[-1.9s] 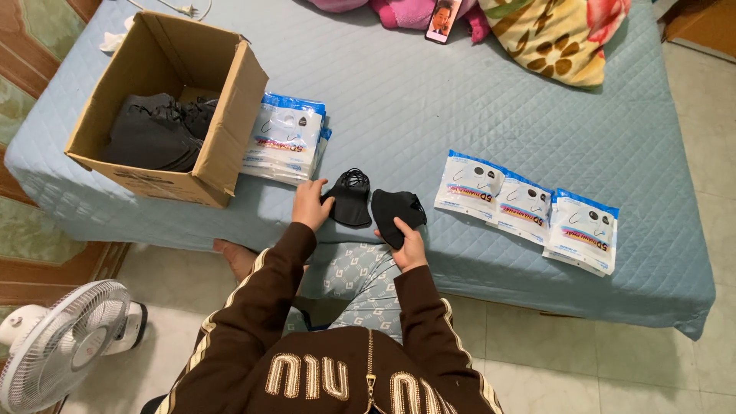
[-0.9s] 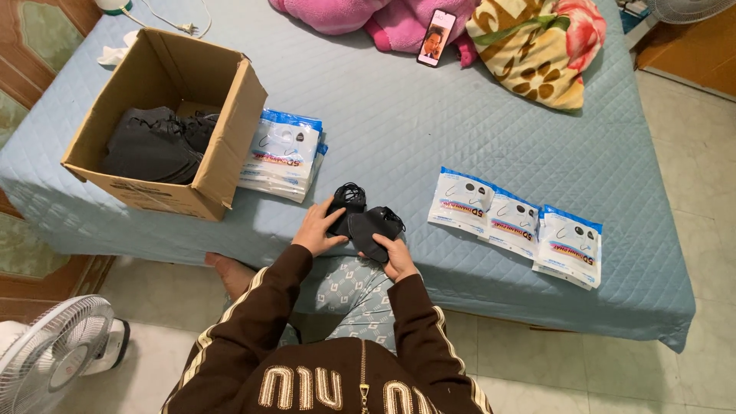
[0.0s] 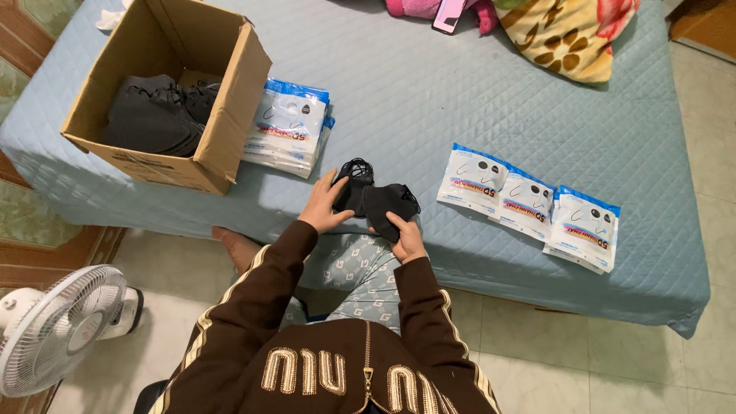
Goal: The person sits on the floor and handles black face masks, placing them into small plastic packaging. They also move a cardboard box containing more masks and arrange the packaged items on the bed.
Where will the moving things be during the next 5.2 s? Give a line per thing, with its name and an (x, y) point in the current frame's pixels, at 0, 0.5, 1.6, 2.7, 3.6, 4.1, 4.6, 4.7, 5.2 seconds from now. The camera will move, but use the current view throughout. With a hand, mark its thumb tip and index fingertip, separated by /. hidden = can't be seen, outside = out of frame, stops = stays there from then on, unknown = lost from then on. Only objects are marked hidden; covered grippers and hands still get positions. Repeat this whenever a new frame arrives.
black face mask: hidden hidden (380, 203) (352, 191) stops
left hand: (356, 212)/(350, 176) (370, 208)/(365, 187) (366, 206)/(367, 200) (339, 189)/(335, 176) (362, 213)/(357, 182) (358, 222)/(356, 184) stops

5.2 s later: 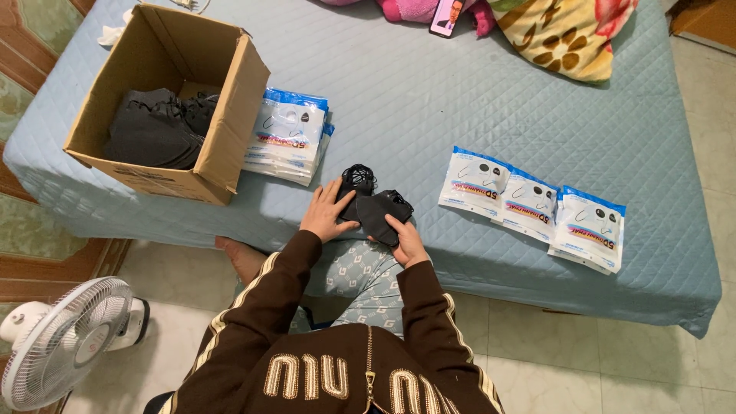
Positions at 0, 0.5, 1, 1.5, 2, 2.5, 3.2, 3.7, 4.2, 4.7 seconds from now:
stack of black face masks: (383, 215) (385, 214) (387, 215) (386, 214) (389, 215) (388, 213) (398, 211) (400, 210) (394, 212) (394, 211)
black face mask: hidden hidden hidden hidden hidden (379, 208) (364, 201) (351, 196) stops
left hand: (359, 225)/(356, 191) (359, 225)/(356, 192) (357, 229)/(352, 186) (370, 213)/(362, 190) (368, 214)/(373, 197) (362, 207)/(366, 186) (346, 190)/(347, 181) (332, 200)/(329, 185) stops
right hand: (382, 213)/(382, 204) (384, 213)/(384, 204) (386, 215)/(387, 206) (384, 217)/(387, 205) (384, 217)/(388, 205) (381, 215)/(385, 203) (393, 210)/(393, 205) (401, 207)/(400, 204) (395, 209)/(393, 206) (394, 210)/(393, 204)

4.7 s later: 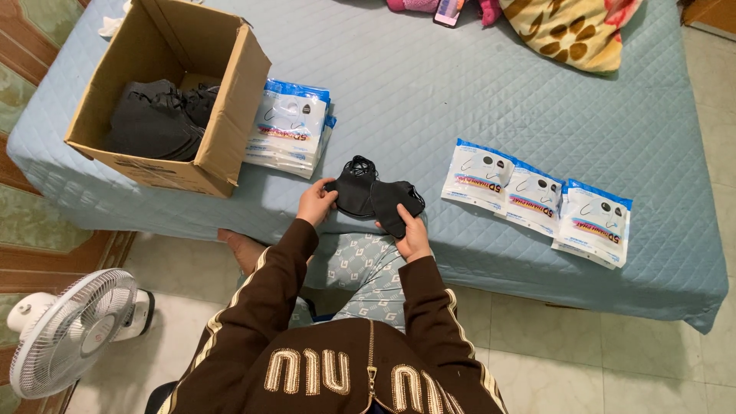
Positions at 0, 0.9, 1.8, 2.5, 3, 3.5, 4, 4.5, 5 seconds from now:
black face mask: hidden hidden hidden hidden (382, 202) (372, 200) (351, 190) stops
left hand: (335, 193)/(335, 181) (335, 192)/(334, 180) (328, 192)/(321, 179) (372, 204)/(369, 183) (369, 201)/(365, 196) (353, 192)/(353, 188) (333, 187)/(331, 179) stops
right hand: (396, 203)/(395, 198) (396, 203)/(396, 197) (395, 203)/(394, 197) (387, 206)/(389, 197) (385, 207)/(388, 196) (392, 204)/(393, 195) (412, 199)/(411, 196) (407, 201)/(407, 196) (406, 201)/(406, 195)

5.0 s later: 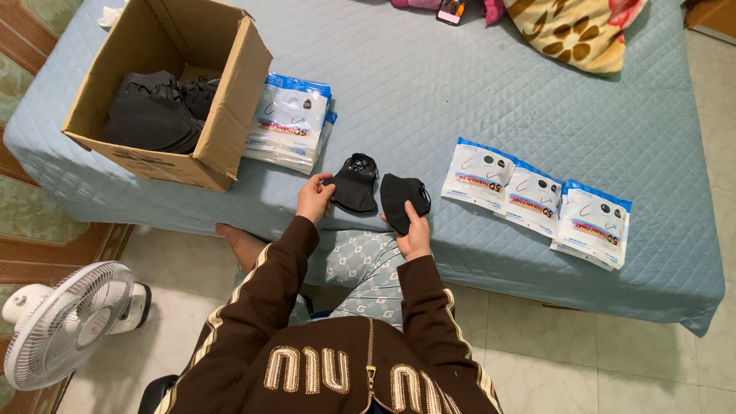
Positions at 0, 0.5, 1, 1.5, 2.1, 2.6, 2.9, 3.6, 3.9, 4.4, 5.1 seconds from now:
stack of black face masks: (404, 200) (403, 201) (401, 201) (398, 202) (390, 205) stops
left hand: (333, 186)/(332, 177) (332, 185)/(331, 177) (332, 186)/(330, 178) (331, 184)/(327, 172) (375, 199)/(370, 177) (371, 201)/(369, 190) (369, 198)/(364, 184) (369, 201)/(362, 186) (369, 202)/(363, 189) (369, 205)/(363, 197) (368, 203)/(369, 194)
right hand: (407, 200)/(407, 194) (406, 200)/(405, 194) (404, 200)/(404, 194) (402, 199)/(401, 194) (390, 205)/(388, 197) stops

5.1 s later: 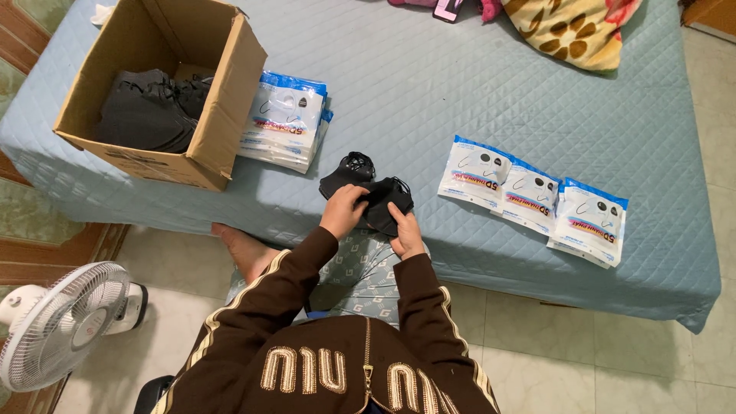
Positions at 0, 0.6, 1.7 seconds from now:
black face mask: (379, 198) (372, 200) (350, 187)
left hand: (367, 202)/(367, 193) (358, 192)/(359, 188) (330, 186)/(331, 174)
right hand: (386, 202)/(386, 193) (392, 201)/(388, 193) (412, 198)/(408, 198)

